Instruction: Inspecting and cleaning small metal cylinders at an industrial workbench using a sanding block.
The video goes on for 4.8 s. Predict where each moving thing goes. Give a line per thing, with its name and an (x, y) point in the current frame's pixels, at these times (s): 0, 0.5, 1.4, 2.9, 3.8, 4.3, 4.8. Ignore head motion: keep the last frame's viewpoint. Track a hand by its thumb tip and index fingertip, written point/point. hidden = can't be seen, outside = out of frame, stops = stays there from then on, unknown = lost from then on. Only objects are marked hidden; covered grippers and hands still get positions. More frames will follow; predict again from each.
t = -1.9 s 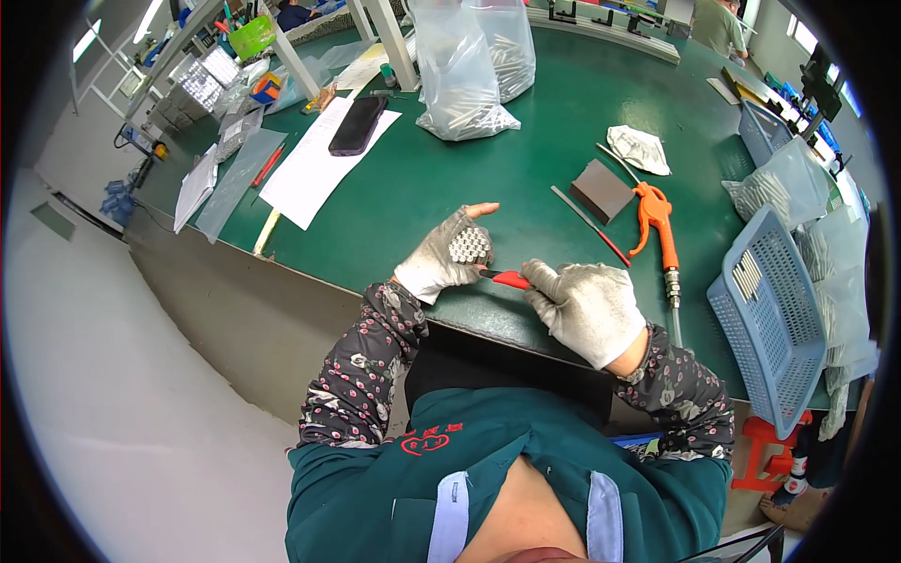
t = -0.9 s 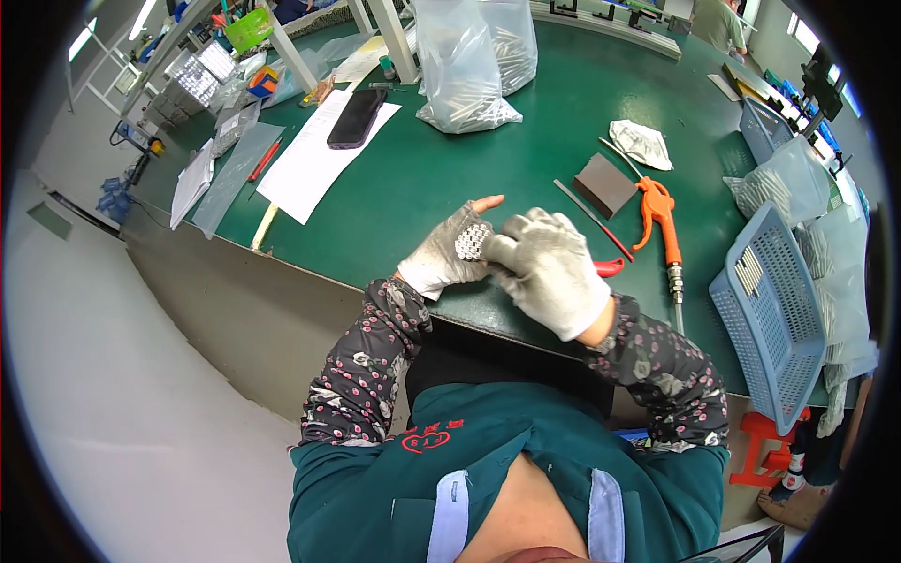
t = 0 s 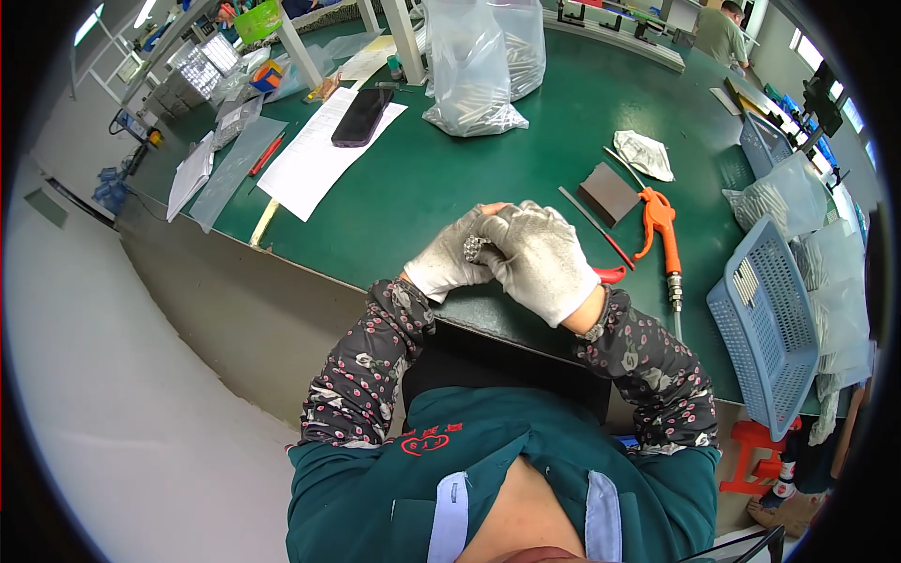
right hand: (497, 254)/(493, 235) (521, 243)/(519, 240) (506, 257)/(498, 250) (514, 251)/(509, 247) (499, 256)/(504, 249) (497, 258)/(504, 253) (503, 254)/(502, 252)

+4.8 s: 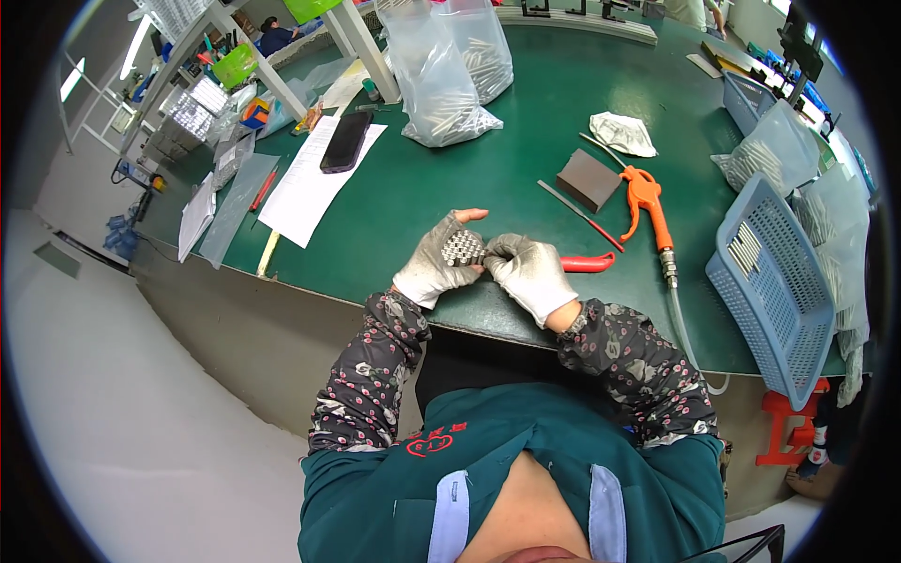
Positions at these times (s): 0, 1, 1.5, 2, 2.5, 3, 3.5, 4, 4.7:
left hand: (487, 278)/(483, 215) (482, 272)/(478, 197) (486, 275)/(477, 200) (487, 283)/(476, 202) (491, 276)/(469, 185) (488, 276)/(479, 198) (492, 279)/(478, 193) (489, 277)/(485, 206) (485, 275)/(484, 207)
right hand: (488, 255)/(489, 253) (485, 251)/(483, 243) (481, 246)/(481, 239) (487, 257)/(484, 249) (467, 246)/(465, 238) (477, 230)/(474, 219) (473, 244)/(467, 229) (468, 242)/(468, 228) (512, 221)/(508, 221)

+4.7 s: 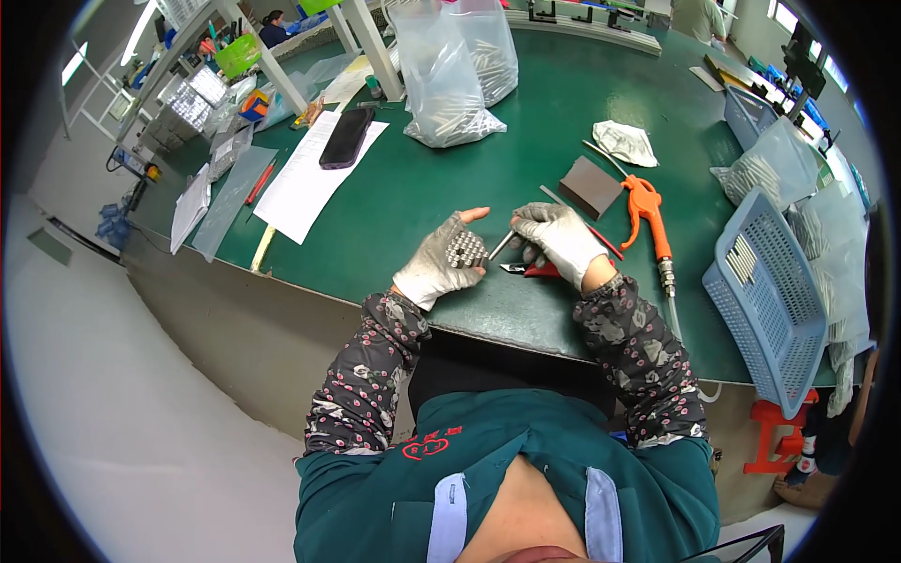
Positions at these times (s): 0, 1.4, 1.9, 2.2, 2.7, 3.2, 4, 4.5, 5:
bundle of small metal cylinders: (466, 251) (405, 153) (410, 41) hidden hidden hidden hidden hidden hidden
single small metal cylinder: (501, 245) (495, 265) (502, 262) (502, 264) (506, 262) (496, 250) (481, 233) (471, 249) (467, 246)
left hand: (484, 279)/(485, 210) (402, 135)/(389, 125) (418, 57)/(413, 44) (402, 94)/(414, 84) (419, 47)/(428, 34) (510, 252)/(514, 215) (484, 246)/(484, 213) (464, 234)/(466, 226) (454, 230)/(457, 227)
right hand: (512, 225)/(508, 225) (508, 246)/(508, 241) (514, 245)/(513, 242) (515, 250)/(514, 248) (517, 247)/(516, 245) (518, 227)/(516, 227) (514, 251)/(513, 242) (525, 249)/(530, 240) (576, 198)/(593, 163)

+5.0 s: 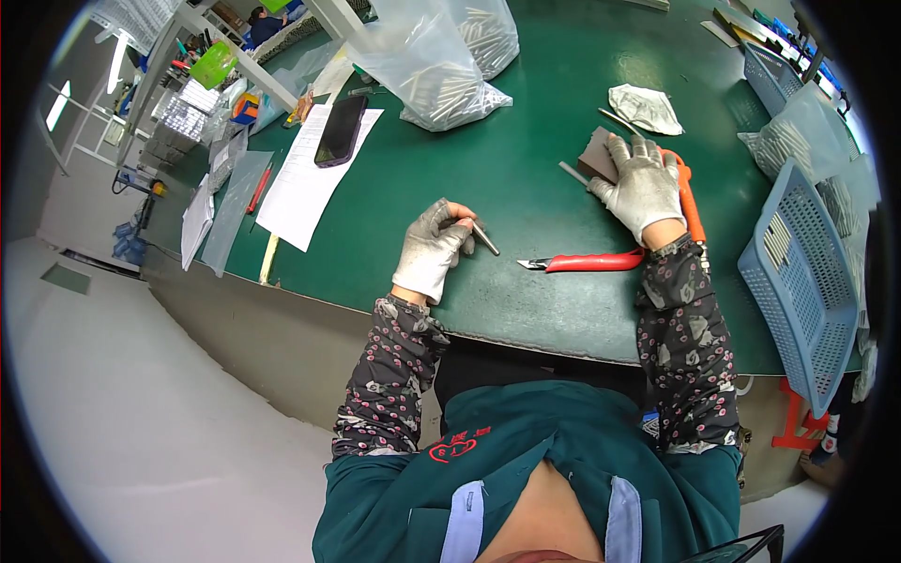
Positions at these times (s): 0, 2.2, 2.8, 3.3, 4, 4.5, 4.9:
red utility knife: (583, 262) (583, 262) (583, 262) (583, 262) (583, 262) (564, 264) (572, 223)
single small metal cylinder: (484, 238) (480, 235) (497, 199) (516, 170) (486, 170) (515, 170) (517, 182)
brown sanding block: (601, 156) (577, 167) (611, 177) stops
left hand: (468, 221)/(471, 218) (461, 220)/(462, 221) (494, 187)/(488, 189) (490, 152)/(494, 139) (491, 166)/(496, 164) (513, 167)/(515, 158) (517, 185)/(518, 179)
right hand: (599, 175)/(616, 135) (567, 202)/(575, 161) (496, 216)/(513, 222) (519, 189)/(517, 220) (555, 245)/(564, 231) (568, 263)/(579, 252) (578, 234)/(580, 213)

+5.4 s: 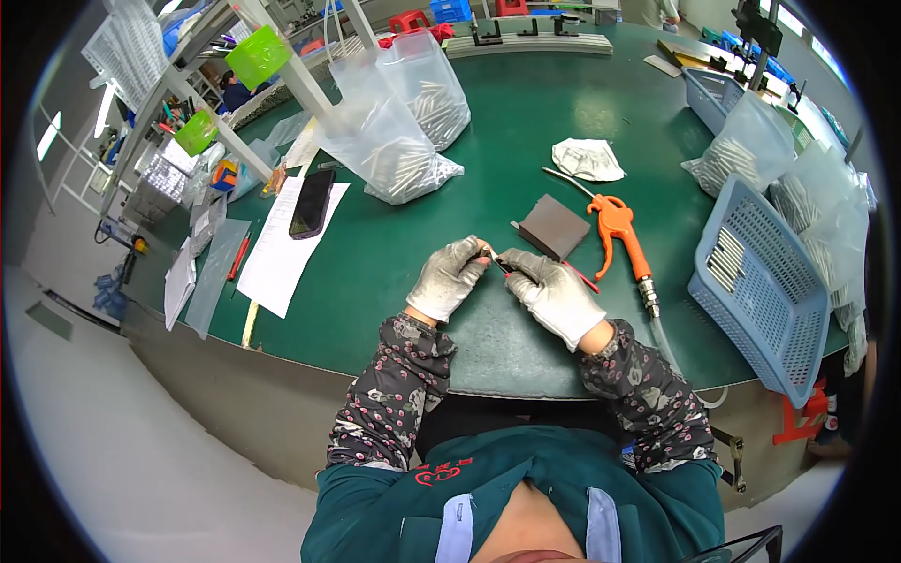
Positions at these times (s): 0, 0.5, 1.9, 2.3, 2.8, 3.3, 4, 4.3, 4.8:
red utility knife: (508, 272) (505, 272) (551, 316) stops
single small metal cylinder: (487, 253) (488, 261) (490, 270) (489, 267) (490, 272) stops
left hand: (484, 262)/(486, 251) (485, 268)/(488, 256) (487, 277)/(491, 264) (490, 279)/(491, 268) (490, 284)/(488, 271) (490, 278)/(496, 267) (489, 279)/(482, 272) stops
right hand: (511, 280)/(503, 253) (509, 282)/(499, 262) (517, 287)/(495, 270) (517, 283)/(496, 269) (513, 288)/(492, 272) (513, 288)/(490, 269) (517, 287)/(497, 272) stops

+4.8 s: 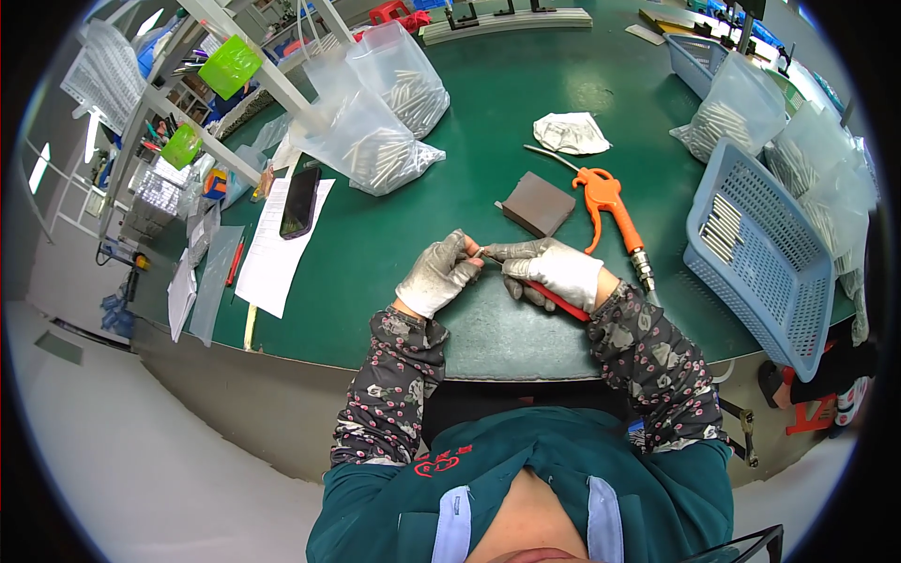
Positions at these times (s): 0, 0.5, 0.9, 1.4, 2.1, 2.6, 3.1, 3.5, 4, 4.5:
red utility knife: (546, 293) (546, 293) (546, 297) (547, 300) (547, 299) (546, 297) (521, 268) (501, 245) (564, 321) (564, 321)
brown sanding block: (538, 204) (538, 204) (538, 204) (538, 204) (538, 204) (538, 204) (538, 204) (538, 204) (528, 200) (481, 234)
left hand: (479, 264)/(474, 259) (479, 268)/(471, 260) (480, 270)/(473, 263) (480, 263)/(474, 259) (477, 261)/(473, 259) (478, 263)/(474, 262) (474, 259)/(476, 257) (473, 252)/(473, 247) (471, 247)/(471, 243) (467, 243)/(474, 244)

